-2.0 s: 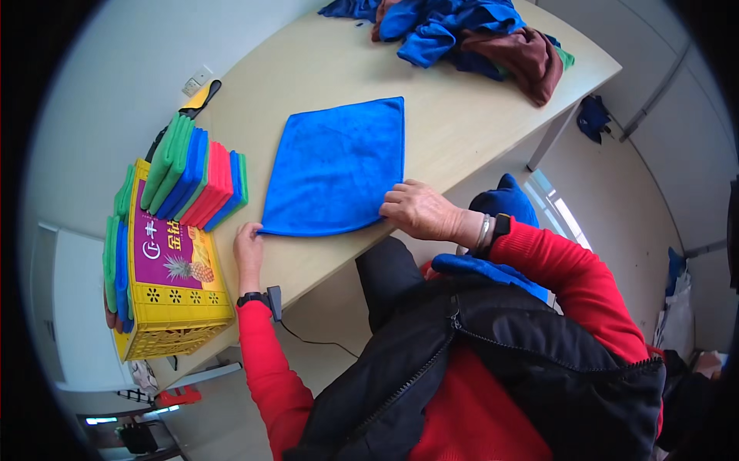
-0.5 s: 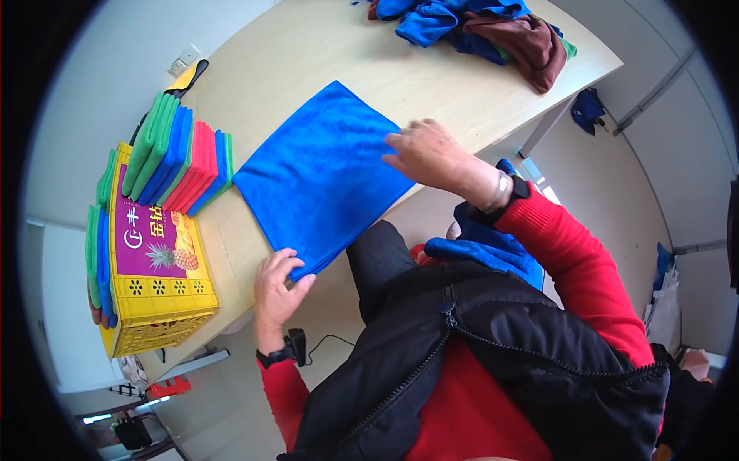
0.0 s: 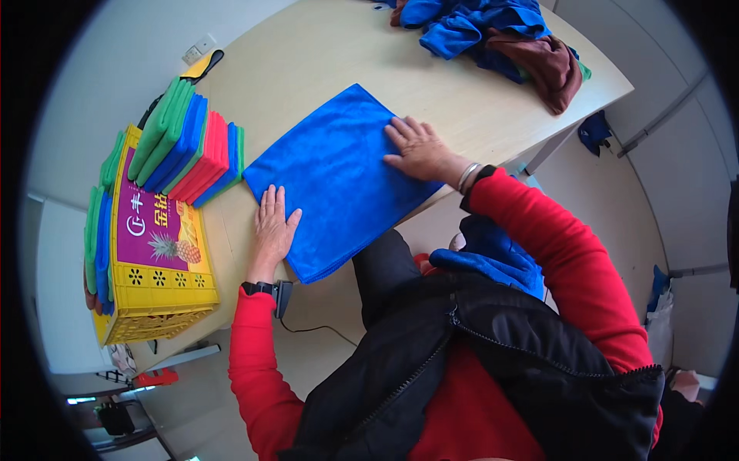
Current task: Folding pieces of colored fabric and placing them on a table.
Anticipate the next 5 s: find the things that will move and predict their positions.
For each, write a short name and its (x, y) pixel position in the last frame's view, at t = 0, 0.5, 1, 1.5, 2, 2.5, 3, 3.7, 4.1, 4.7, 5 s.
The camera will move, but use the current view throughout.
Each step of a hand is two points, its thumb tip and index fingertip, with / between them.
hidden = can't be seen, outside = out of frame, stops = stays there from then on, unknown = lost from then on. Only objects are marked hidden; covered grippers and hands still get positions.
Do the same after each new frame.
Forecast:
left hand: (298, 211)/(279, 189) (291, 165)/(271, 151) unknown
right hand: (382, 158)/(383, 127) (303, 155)/(298, 130) (354, 103)/(355, 83) (339, 128)/(339, 105) unknown

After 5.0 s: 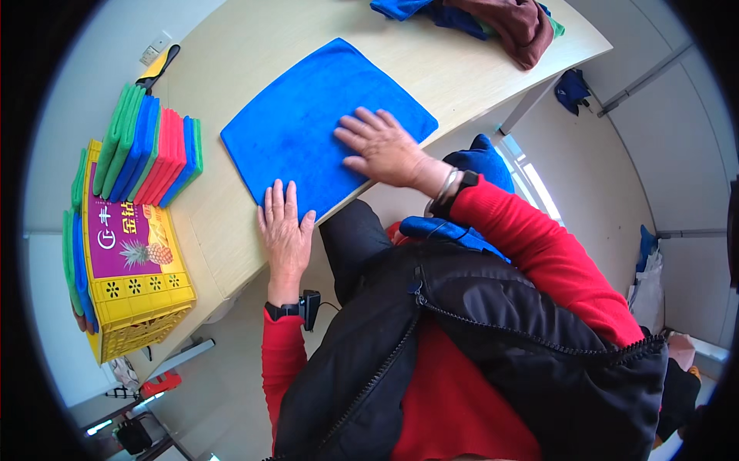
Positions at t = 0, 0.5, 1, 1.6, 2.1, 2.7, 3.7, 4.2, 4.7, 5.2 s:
blue cloth: (318, 127) (318, 127) (310, 132) (293, 141) (301, 139) (298, 143) (303, 149) stops
left hand: (314, 211)/(291, 182) (290, 237)/(285, 218) (257, 222)/(254, 214) (208, 189)/(213, 192) (239, 184)/(242, 194) (236, 189)/(234, 200) (287, 166)/(268, 144) (259, 179)/(237, 168) (298, 179)/(282, 157) (253, 208)/(235, 196)
right hand: (345, 165)/(337, 131) (394, 162)/(383, 119) (388, 150)/(366, 124) (356, 69)/(354, 71) (356, 89)/(365, 89) (366, 84)/(377, 86) (294, 156)/(286, 130) (360, 96)/(363, 73) (316, 162)/(307, 136) (384, 111)/(380, 85)

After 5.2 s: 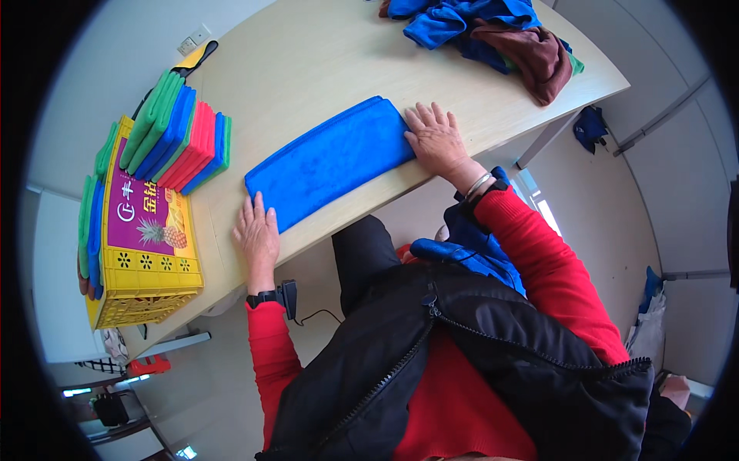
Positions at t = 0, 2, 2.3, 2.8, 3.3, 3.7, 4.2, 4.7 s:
blue cloth: (331, 161) (374, 141) (374, 145) (359, 142) (345, 155) (349, 160) (351, 166) (358, 169)
left hand: (272, 209)/(256, 196) (373, 107)/(368, 112) (380, 104)/(372, 116) (310, 124)/(309, 129) (311, 177)/(307, 182) (308, 178)/(301, 199) (306, 186)/(301, 200) (321, 182)/(303, 177)
right hand: (406, 135)/(404, 110) (362, 228)/(350, 196) (367, 229)/(351, 197) (366, 230)/(350, 195) (374, 202)/(383, 191) (377, 183)/(386, 183) (382, 190)/(389, 195) (399, 193)/(401, 193)

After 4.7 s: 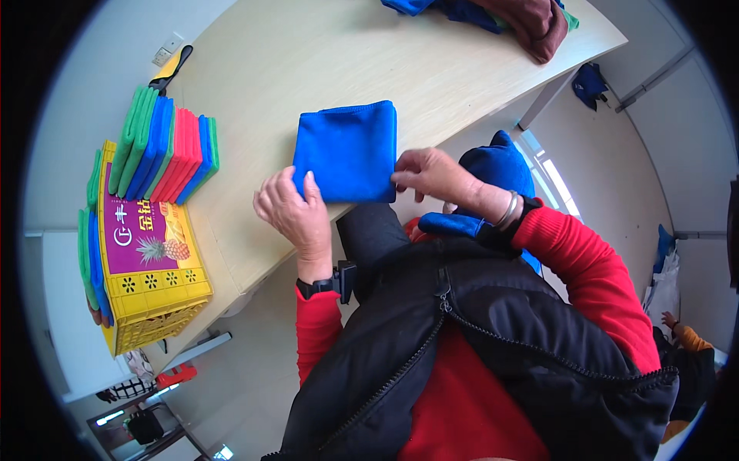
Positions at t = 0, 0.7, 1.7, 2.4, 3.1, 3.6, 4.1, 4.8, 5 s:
blue cloth: (345, 153) (335, 151) (340, 155) (331, 142) stops
left hand: (310, 172)/(290, 169) (381, 189)/(358, 154) (352, 201)/(356, 171) (319, 154)/(298, 138) (340, 191)/(318, 166) (331, 197)/(322, 171) (336, 206)/(327, 180) (316, 193)/(310, 168) (311, 137)/(294, 116)
right hand: (396, 172)/(398, 170) (336, 140)/(325, 122) (334, 131)/(326, 112) (318, 151)/(312, 123) (335, 149)/(328, 119) (340, 147)/(333, 118) (311, 187)/(301, 156) (346, 122)/(343, 94) (327, 135)/(321, 107)

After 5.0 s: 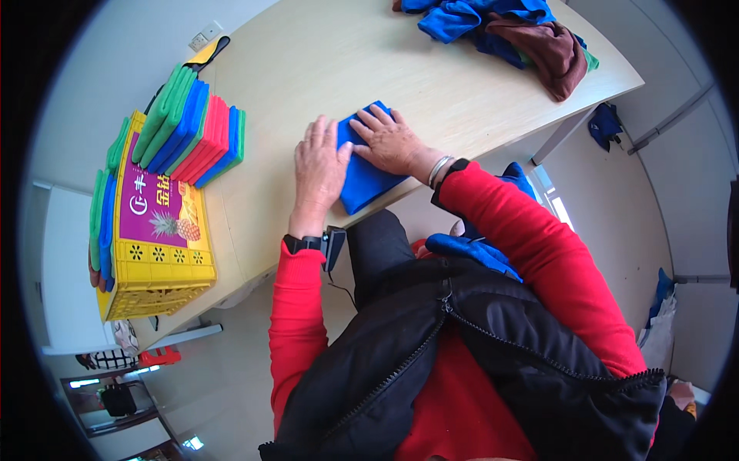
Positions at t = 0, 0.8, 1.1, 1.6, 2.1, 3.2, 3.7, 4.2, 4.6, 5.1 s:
blue cloth: (360, 164) (360, 164) (360, 164) (360, 164) (360, 164) (360, 164) (360, 164) (355, 184) (339, 234) (148, 156)
left hand: (342, 146)/(328, 123) (354, 170)/(334, 148) (357, 174)/(338, 153) (334, 168)/(318, 149) (344, 168)/(326, 151) (355, 159)/(332, 140) (367, 157)/(344, 138) (342, 227)/(328, 222) (324, 249)/(334, 233) (119, 164)/(128, 149)
right hand: (356, 146)/(353, 119) (343, 165)/(344, 136) (365, 162)/(359, 135) (376, 137)/(375, 106) (353, 155)/(347, 131) (380, 134)/(376, 106) (382, 134)/(384, 107) (374, 158)/(368, 129) (351, 213)/(332, 184) (377, 187)/(365, 162)

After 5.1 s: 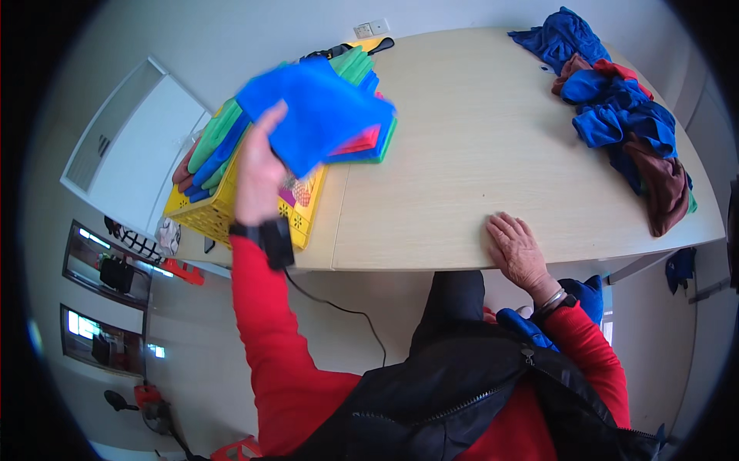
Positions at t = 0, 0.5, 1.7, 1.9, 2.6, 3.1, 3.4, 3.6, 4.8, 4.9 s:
blue cloth: (315, 113) (321, 65) stops
brown cloth: (662, 188) (662, 188) (662, 174) (659, 170) (487, 197) (493, 209) (492, 211) (512, 200) (535, 159) (534, 133)
left hand: (283, 101)/(292, 93) (290, 71)/(304, 70) (428, 237)/(426, 240) (434, 238)/(432, 240) (445, 236)/(441, 225) (442, 219)/(434, 199) (433, 201)/(435, 195) (437, 165)/(439, 173) (366, 62)/(373, 64) (357, 46)/(366, 48)
right hand: (492, 248)/(492, 223) (488, 249)/(490, 220) (664, 190)/(671, 183) (664, 195)/(668, 187) (495, 197)/(488, 184) (512, 225)/(505, 214) (517, 222)/(508, 213) (542, 198)/(534, 193) (663, 114)/(659, 111) (682, 118)/(678, 113)

